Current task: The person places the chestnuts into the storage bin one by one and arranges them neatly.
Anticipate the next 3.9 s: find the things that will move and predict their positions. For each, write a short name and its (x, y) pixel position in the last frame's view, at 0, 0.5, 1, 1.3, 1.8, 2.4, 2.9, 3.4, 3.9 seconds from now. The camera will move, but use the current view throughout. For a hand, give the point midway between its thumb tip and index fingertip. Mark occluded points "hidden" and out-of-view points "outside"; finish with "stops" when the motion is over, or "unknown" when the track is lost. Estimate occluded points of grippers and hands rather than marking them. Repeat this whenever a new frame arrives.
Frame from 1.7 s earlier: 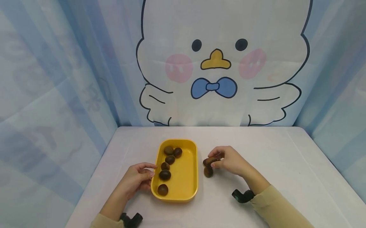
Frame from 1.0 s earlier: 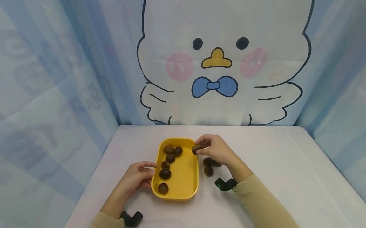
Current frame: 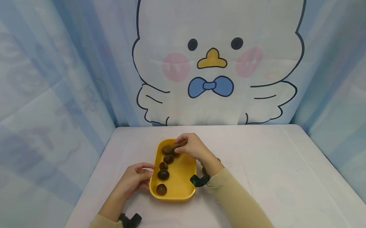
brown chestnut: (177, 148) (173, 152) (173, 156) stops
right hand: (176, 147) (173, 152) (175, 156) (175, 157) (176, 156) (177, 150) (179, 148) (186, 148) (198, 149)

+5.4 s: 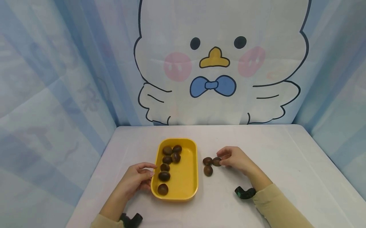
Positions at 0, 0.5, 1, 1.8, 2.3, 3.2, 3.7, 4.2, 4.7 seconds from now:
brown chestnut: (217, 161) (217, 163) (218, 163) (212, 156) (197, 154) (177, 154) (173, 161) (174, 165) (174, 165)
right hand: (219, 159) (217, 160) (217, 160) (212, 154) (197, 152) (178, 152) (174, 159) (174, 164) (176, 159)

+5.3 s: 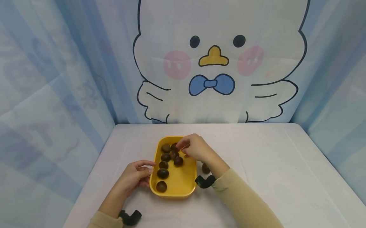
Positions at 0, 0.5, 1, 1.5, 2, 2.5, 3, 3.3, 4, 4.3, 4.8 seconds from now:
brown chestnut: (207, 159) (207, 159) (207, 159) (207, 159) (206, 158) (206, 158) (205, 153) (200, 151) (183, 150) (175, 152) (174, 159)
right hand: (182, 149) (191, 145) (203, 146) (208, 151) (206, 156) (206, 156) (205, 152) (199, 150) (184, 150) (177, 152) (175, 159)

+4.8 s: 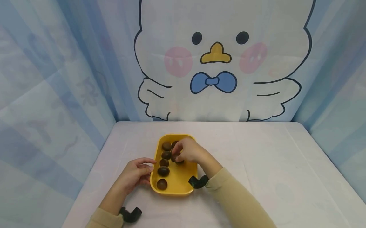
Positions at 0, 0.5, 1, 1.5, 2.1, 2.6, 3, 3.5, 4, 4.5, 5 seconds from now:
brown chestnut: (175, 158) (173, 165) (173, 168) (175, 172) stops
right hand: (176, 157) (174, 164) (174, 166) (177, 167) (178, 158) (183, 154) (188, 153) (197, 153) (206, 156) (209, 163) (206, 166)

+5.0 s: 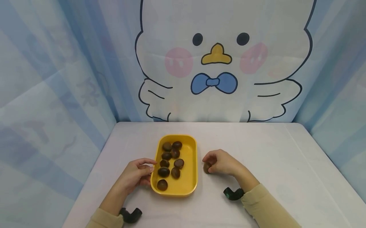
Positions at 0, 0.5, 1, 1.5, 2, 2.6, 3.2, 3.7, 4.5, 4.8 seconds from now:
brown chestnut: (208, 168) (208, 170) (204, 163) (195, 160) (180, 170) (175, 177) (175, 184) stops
right hand: (207, 166) (207, 169) (203, 162) (194, 160) (180, 170) (176, 177) (175, 185) (174, 177) (179, 157) (177, 155)

